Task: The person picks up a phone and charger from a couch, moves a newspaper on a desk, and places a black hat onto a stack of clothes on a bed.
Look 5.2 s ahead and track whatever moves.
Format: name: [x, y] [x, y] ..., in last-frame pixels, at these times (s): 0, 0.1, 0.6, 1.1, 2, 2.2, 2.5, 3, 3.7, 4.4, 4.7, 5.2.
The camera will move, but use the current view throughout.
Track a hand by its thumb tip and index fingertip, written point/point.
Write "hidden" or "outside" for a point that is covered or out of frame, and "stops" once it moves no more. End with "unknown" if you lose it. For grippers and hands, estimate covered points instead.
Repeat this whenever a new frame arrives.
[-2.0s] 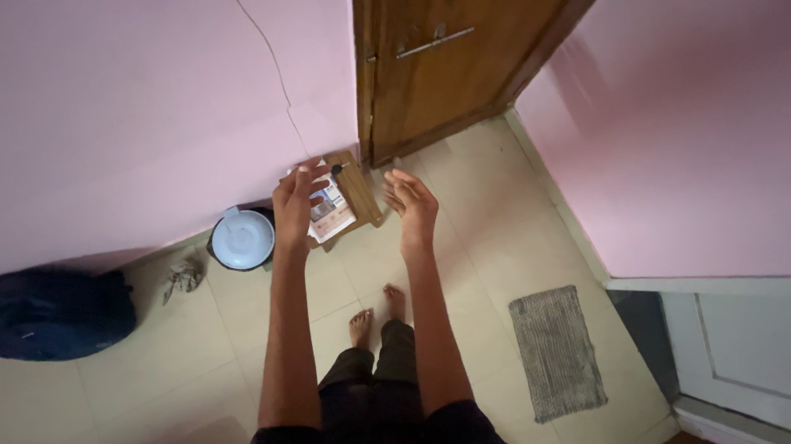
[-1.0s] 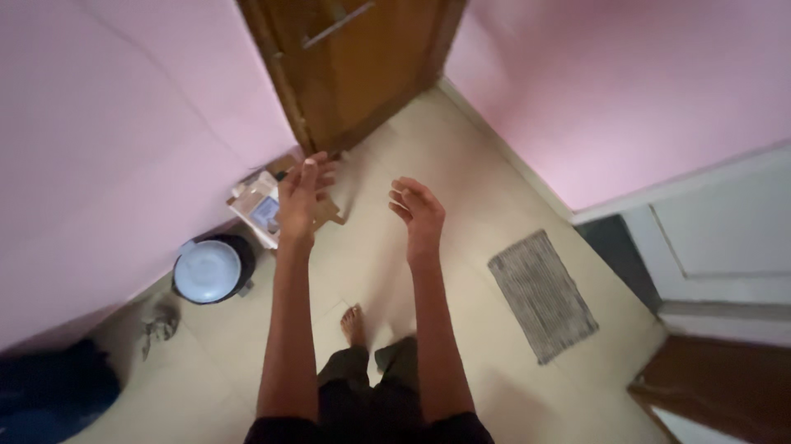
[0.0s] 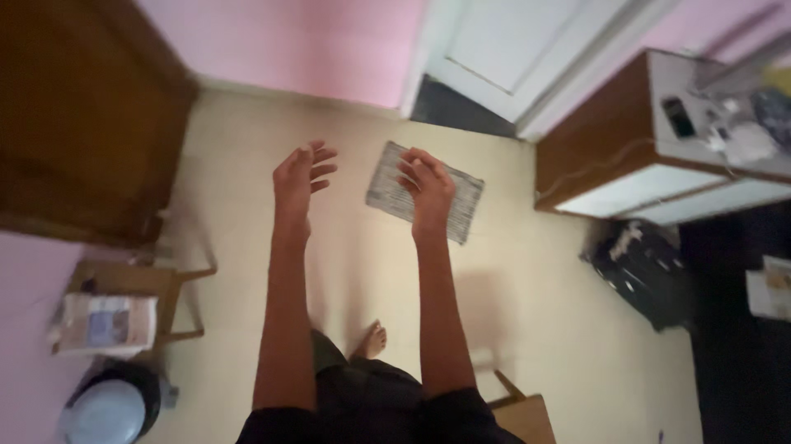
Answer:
left hand: [305, 146]/[320, 143] [340, 144]/[355, 142] [490, 119]/[497, 125] [589, 95]/[590, 104] outside/[787, 190] outside outside outside outside outside outside outside
right hand: [418, 163]/[412, 153] [449, 165]/[444, 156] [574, 185]/[572, 175] [646, 179]/[645, 170] outside outside outside outside outside outside outside outside

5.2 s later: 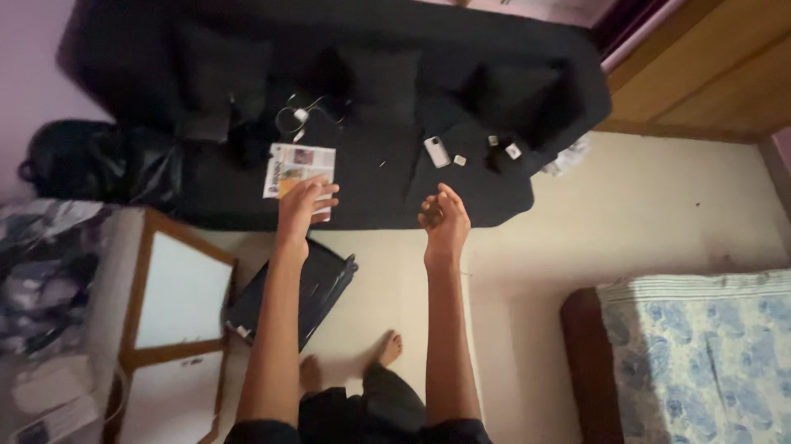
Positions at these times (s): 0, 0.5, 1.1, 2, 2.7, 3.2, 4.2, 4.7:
black baseball cap: [504, 155] [504, 155] [504, 155] [504, 155] [504, 155] [503, 150] [476, 182] [466, 189]
left hand: [317, 184]/[327, 179] [405, 154]/[408, 151] [463, 90]/[464, 94] [491, 78]/[487, 84] [492, 131]/[491, 125] [487, 150]/[487, 142] [455, 165]/[450, 164] [457, 172]/[451, 173]
right hand: [444, 195]/[440, 186] [522, 165]/[517, 157] [558, 115]/[553, 112] [554, 85]/[548, 84] [512, 149]/[519, 136] [504, 154]/[508, 134] [498, 183]/[494, 185] [486, 184]/[482, 181]

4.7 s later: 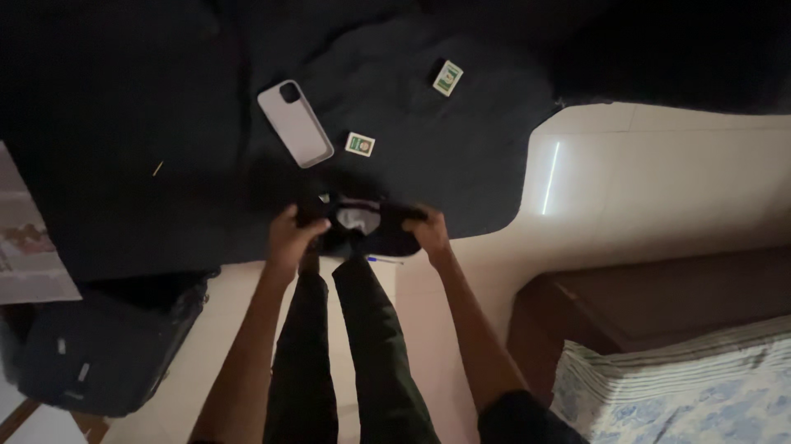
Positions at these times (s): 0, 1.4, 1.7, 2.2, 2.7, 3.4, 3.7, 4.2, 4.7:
black baseball cap: [363, 226] [320, 214] [303, 211] [286, 211] [299, 225] [230, 318] [233, 339] [229, 386] outside
phone in pale pink case: [295, 123] [295, 123] [295, 123] [294, 120] [305, 144] [208, 230] [142, 289] [43, 422] outside
small green and white matchbox: [360, 144] [448, 72] [405, 80] [379, 97] [379, 97] [379, 97] [379, 97] [379, 97] hidden
left hand: [328, 226]/[317, 218] [268, 203]/[259, 206] [255, 192]/[251, 184] [250, 199]/[210, 169] [266, 235]/[254, 225] [161, 322]/[184, 304] [158, 353]/[184, 325] [171, 414]/[178, 388] outside
right hand: [405, 226]/[401, 208] [427, 79]/[461, 59] [404, 91]/[405, 74] [299, 142]/[314, 109] [310, 161]/[309, 142] [214, 260]/[211, 237] [142, 321]/[141, 296] outside/[18, 404] outside

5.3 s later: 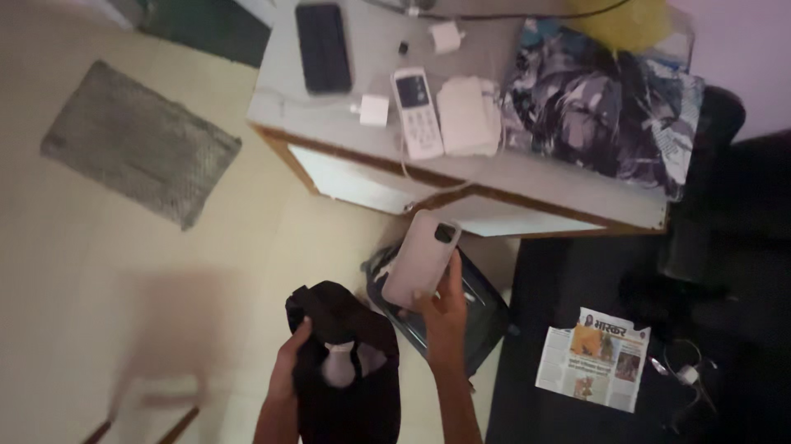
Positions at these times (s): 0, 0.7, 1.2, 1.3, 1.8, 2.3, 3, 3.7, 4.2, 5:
black baseball cap: [346, 366] [293, 249] [267, 189] [260, 176] [194, 165] outside hidden hidden hidden hidden
phone in pale pink case: [421, 259] [378, 67] [368, 55] [368, 55] [368, 55] [368, 55] hidden hidden hidden hidden
left hand: [307, 320]/[328, 319] [245, 187]/[282, 190] [215, 115]/[260, 133] [207, 99]/[250, 116] [70, 79]/[158, 89] outside unknown
right hand: [416, 290]/[453, 250] [384, 88]/[408, 65] [365, 75]/[382, 51] [351, 96]/[366, 88] [223, 135]/[259, 56] outside unknown

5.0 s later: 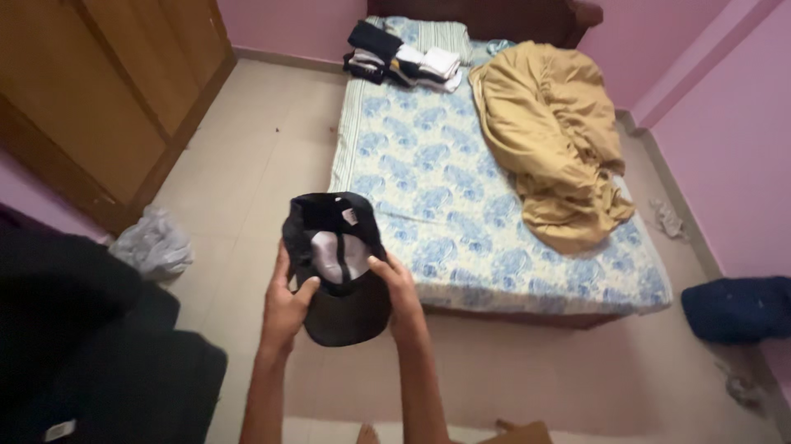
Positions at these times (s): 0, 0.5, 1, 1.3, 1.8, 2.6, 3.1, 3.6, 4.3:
black baseball cap: [337, 266] [307, 211] [241, 117] [230, 83] [272, 21] outside outside [377, 45] [398, 74]
left hand: [317, 281]/[287, 235] [291, 223]/[257, 175] [227, 135]/[191, 90] [219, 100]/[193, 67] [260, 37]/[250, 11] outside outside [357, 57]/[366, 56] [373, 78]/[385, 78]
right hand: [371, 260]/[362, 245] [336, 200]/[332, 198] [267, 112]/[267, 109] [255, 81]/[255, 80] [295, 26]/[294, 29] outside outside [376, 57]/[390, 63] [386, 87]/[396, 92]

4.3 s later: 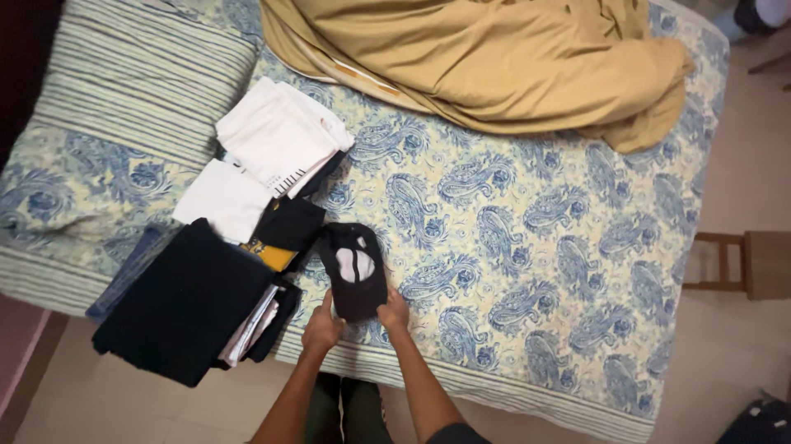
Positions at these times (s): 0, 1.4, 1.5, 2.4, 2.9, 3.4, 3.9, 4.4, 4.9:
black baseball cap: [353, 269] [430, 368] [430, 368] hidden hidden hidden hidden hidden hidden
left hand: [343, 322]/[329, 286] outside/[632, 395] outside/[674, 442] outside outside outside outside outside outside
right hand: [379, 300]/[384, 277] outside outside outside outside outside outside outside outside

